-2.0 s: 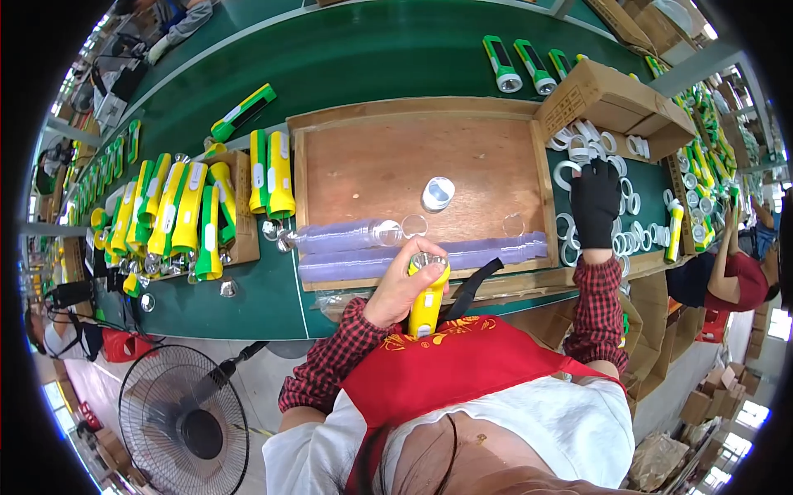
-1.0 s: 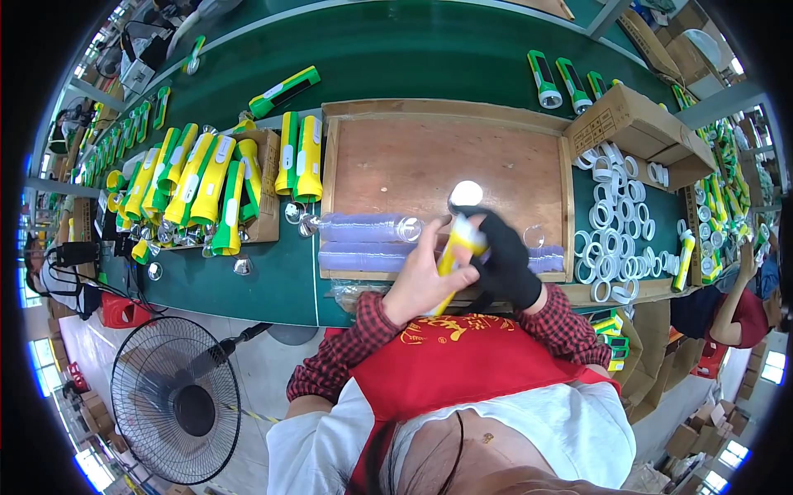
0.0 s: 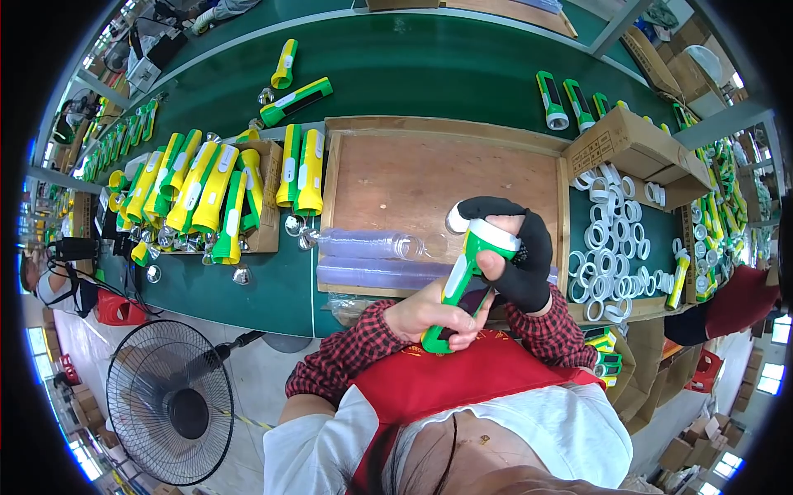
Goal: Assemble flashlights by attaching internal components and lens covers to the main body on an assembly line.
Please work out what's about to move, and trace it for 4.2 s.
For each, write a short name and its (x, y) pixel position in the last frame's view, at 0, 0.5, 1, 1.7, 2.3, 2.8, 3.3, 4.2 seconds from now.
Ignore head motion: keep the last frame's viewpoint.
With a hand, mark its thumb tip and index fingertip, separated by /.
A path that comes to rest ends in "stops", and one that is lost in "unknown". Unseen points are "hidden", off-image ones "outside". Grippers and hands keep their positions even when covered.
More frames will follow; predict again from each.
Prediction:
yellow and green flashlight: (468, 285) (469, 292) (445, 243) (456, 268) (446, 223) (463, 287) (457, 225) (492, 72)
yellow and green flashlight: (296, 101) (296, 101) (296, 101) (296, 101) (296, 101) (296, 101) (296, 101) (331, 93)
white plastic ring: (494, 234) (514, 247) (473, 200) (480, 210) (472, 176) (478, 174) (485, 172) hidden
left hand: (475, 323)/(488, 303) (459, 321)/(475, 303) (459, 271)/(456, 256) (467, 273)/(475, 278) (465, 236)/(450, 225) (462, 286)/(490, 293) (466, 251)/(467, 242) (302, 96)/(302, 103)
right hand: (481, 259)/(489, 225) (480, 263)/(480, 229) (480, 190)/(462, 199) (482, 189)/(460, 218) (474, 135)/(449, 175) (502, 207)/(475, 232) (499, 144)/(461, 155) (523, 81)/(528, 75)

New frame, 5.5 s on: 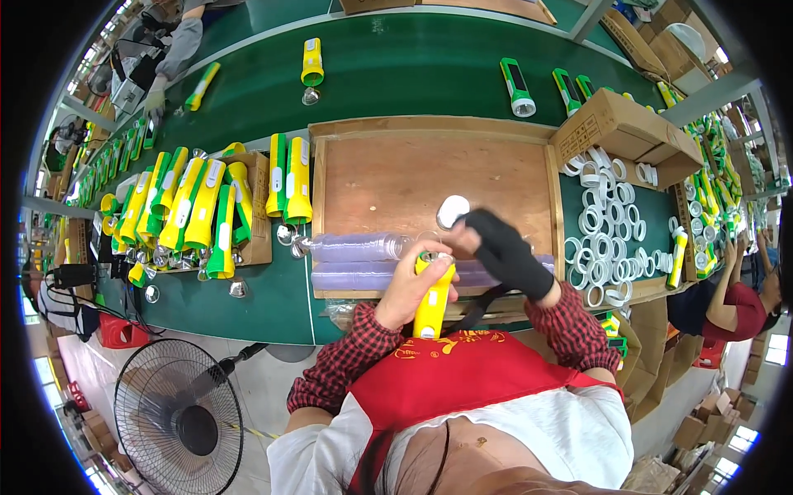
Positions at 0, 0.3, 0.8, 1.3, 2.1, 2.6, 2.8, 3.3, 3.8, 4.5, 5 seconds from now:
yellow and green flashlight: (431, 295) (428, 297) (430, 292) (434, 291) (439, 305) (428, 310) (430, 320) (457, 281) (455, 265) (485, 61) (521, 87)
yellow and green flashlight: (312, 62) (312, 62) (312, 62) (312, 62) (312, 62) (312, 62) (312, 62) (312, 62) (312, 62) (312, 62) (370, 24)
white plastic ring: hidden hidden hidden hidden hidden (433, 277) (441, 301) (482, 235) (494, 218) (497, 68) (526, 107)
clear plastic lens: hidden (451, 211) (454, 212) (473, 220) (436, 275) hidden hidden hidden hidden hidden hidden
silver reflector cup: (310, 97) (310, 97) (310, 97) (310, 97) (310, 97) (310, 97) (310, 97) (310, 97) (310, 97) (310, 97) (401, 50)
left hand: (443, 258)/(447, 248) (435, 259)/(441, 255) (435, 260)/(441, 253) (433, 257)/(442, 254) (445, 277)/(450, 270) (443, 288)/(452, 279) (424, 283)/(458, 292) (476, 316)/(476, 292) (476, 299)/(478, 273) (343, 77)/(345, 62) (392, 91)/(398, 61)
right hand: (463, 248)/(462, 229) (452, 222)/(459, 200) (461, 213)/(464, 198) (484, 215)/(481, 220) (575, 259)/(572, 236) (447, 289)/(437, 277) (438, 311)/(437, 292) (471, 260)/(478, 226) (469, 239)/(465, 197) (489, 74)/(500, 68) (462, 89)/(465, 90)

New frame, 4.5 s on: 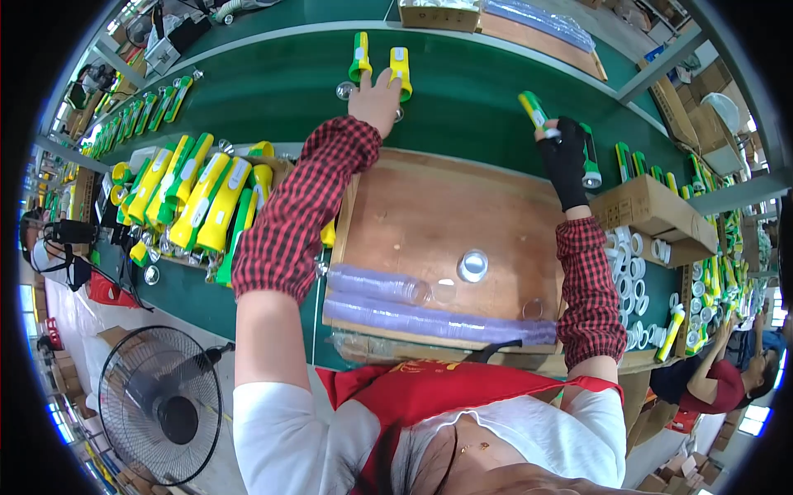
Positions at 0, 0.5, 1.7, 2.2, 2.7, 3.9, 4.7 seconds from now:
yellow and green flashlight: (539, 118) (588, 156) stops
yellow and green flashlight: (400, 72) (442, 90) (450, 364) (461, 363) (452, 368) (474, 313) (487, 253)
white plastic ring: (550, 129) (572, 177) stops
white plastic ring: hidden hidden hidden hidden (589, 304) (502, 298) (514, 239)
clear plastic lens: hidden hidden (472, 259) (463, 322) (450, 327) hidden hidden
silver reflector cup: (398, 114) (472, 120) hidden hidden hidden hidden hidden
left hand: (392, 98)/(397, 82) (439, 125)/(451, 95) (465, 321)/(466, 313) (464, 321)/(467, 315) (463, 336)/(466, 324) (462, 328)/(463, 304) (472, 273)/(461, 254)
right hand: (539, 132)/(551, 128) (511, 142)/(512, 141) (478, 256)/(485, 244) (477, 339)/(482, 326) (581, 312)/(592, 301) (485, 304)/(505, 284) (521, 223)/(502, 227)

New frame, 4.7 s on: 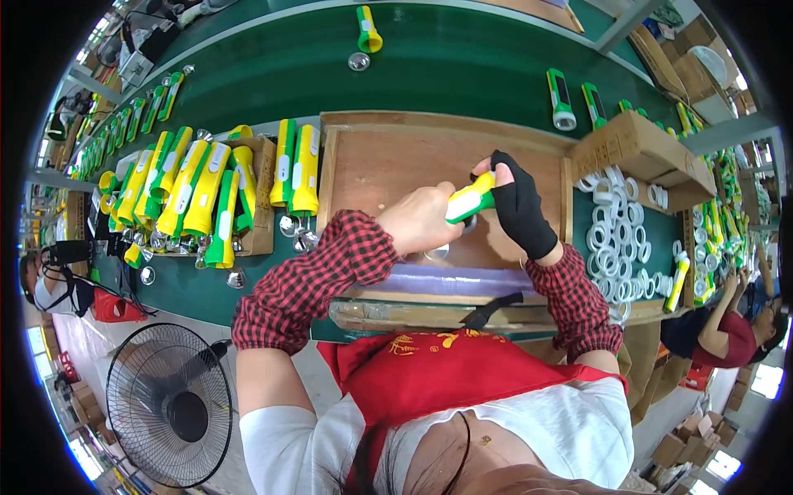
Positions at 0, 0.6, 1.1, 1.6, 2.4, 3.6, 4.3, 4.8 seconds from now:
yellow and green flashlight: (468, 199) (523, 90) (544, 96) stops
yellow and green flashlight: (368, 28) (378, 26) (462, 69) (457, 302) (442, 317) (457, 310) (446, 329) (437, 339)
white plastic ring: (494, 181) (528, 145) (552, 120) stops
white plastic ring: hidden hidden hidden hidden hidden hidden (517, 268) (446, 314)
clear plastic lens: hidden hidden hidden hidden (471, 210) (455, 270) (445, 294) hidden
silver reflector cup: (358, 61) (358, 61) (490, 80) hidden hidden hidden hidden hidden
left hand: (458, 226)/(445, 209) (367, 53)/(389, 34) (453, 111)/(452, 79) (465, 249)/(468, 238) (439, 264)/(449, 261) (455, 273)/(460, 266) (458, 303)/(460, 286) (428, 285)/(462, 288)
right hand: (501, 166)/(482, 174) (519, 122)/(529, 104) (486, 94)/(477, 95) (474, 263)/(469, 251) (483, 206)/(482, 208) (479, 291)/(480, 272) (509, 278)/(520, 241) (435, 327)/(445, 303)

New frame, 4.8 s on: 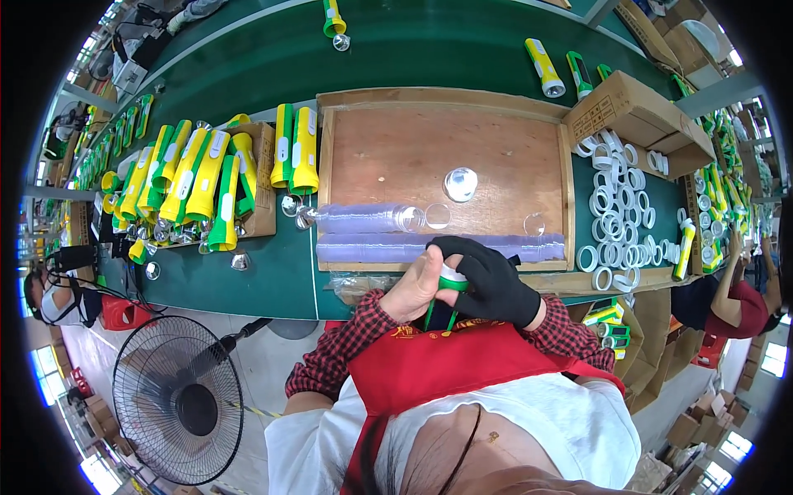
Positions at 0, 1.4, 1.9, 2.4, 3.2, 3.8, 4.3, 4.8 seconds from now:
yellow and green flashlight: (444, 298) (479, 251) (467, 191) (479, 41) (524, 62) stops
yellow and green flashlight: (333, 17) (333, 17) (333, 17) (342, 6) (442, 43) (460, 255) (443, 274) (470, 281)
white plastic ring: (452, 275) (512, 189) (491, 164) hidden hidden (547, 85) stops
clear plastic lens: hidden hidden hidden hidden hidden hidden (462, 184) (467, 242)
silver reflector cup: (341, 42) (341, 42) (341, 42) (398, 41) (472, 49) hidden hidden hidden
left hand: (432, 247)/(468, 253) (484, 271)/(505, 272) (469, 226)/(454, 194) (360, 44)/(361, 32) (448, 85)/(446, 52) (470, 213)/(476, 209) (448, 230)/(453, 230) (468, 244)/(474, 240)
right hand: (442, 292)/(451, 265) (510, 223)/(507, 186) (465, 174)/(469, 165) (503, 47)/(514, 44) (480, 60)/(471, 58) (480, 224)/(468, 202) (473, 181)/(478, 170) (482, 262)/(483, 247)

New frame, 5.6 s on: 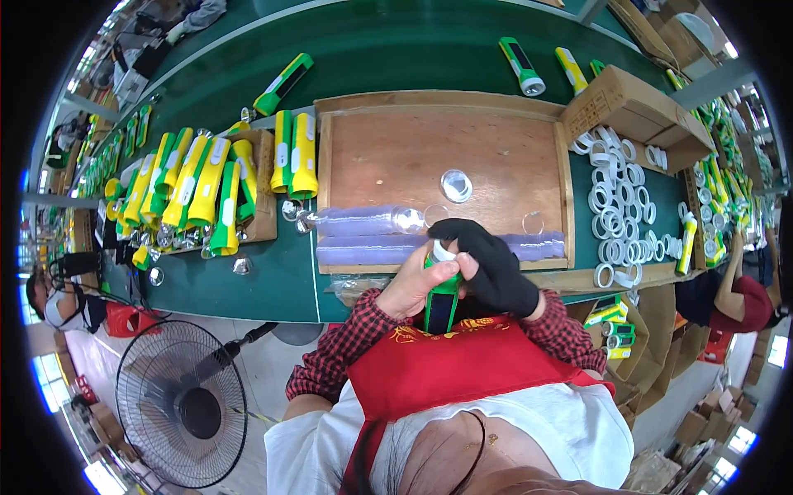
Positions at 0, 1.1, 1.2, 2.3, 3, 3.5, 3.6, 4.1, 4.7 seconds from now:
yellow and green flashlight: (441, 291) (462, 200) (462, 199) (519, 61) stops
yellow and green flashlight: (304, 155) (304, 155) (304, 155) (372, 213) (445, 275) (440, 278) (440, 276) (451, 284) (450, 291)
white plastic ring: (445, 251) hidden hidden (525, 80) stops
white plastic ring: hidden hidden hidden hidden hidden hidden hidden (609, 252) (457, 253)
clear plastic lens: hidden hidden hidden hidden hidden (462, 186) (461, 219) (454, 245) hidden
left hand: (455, 263)/(466, 248) (462, 246)/(456, 219) (457, 229)/(447, 199) (332, 183)/(343, 161) (457, 232)/(463, 230) (438, 228)/(449, 231) (433, 225)/(446, 227) (465, 246)/(468, 240) (467, 267)/(475, 258)
right hand: (465, 257)/(453, 233) (478, 168)/(462, 177) (474, 155)/(461, 169) (418, 130)/(405, 130) (479, 214)/(470, 200) (471, 190)/(475, 187) (472, 228)/(479, 215) (595, 260)/(604, 267) (474, 261)/(461, 249)

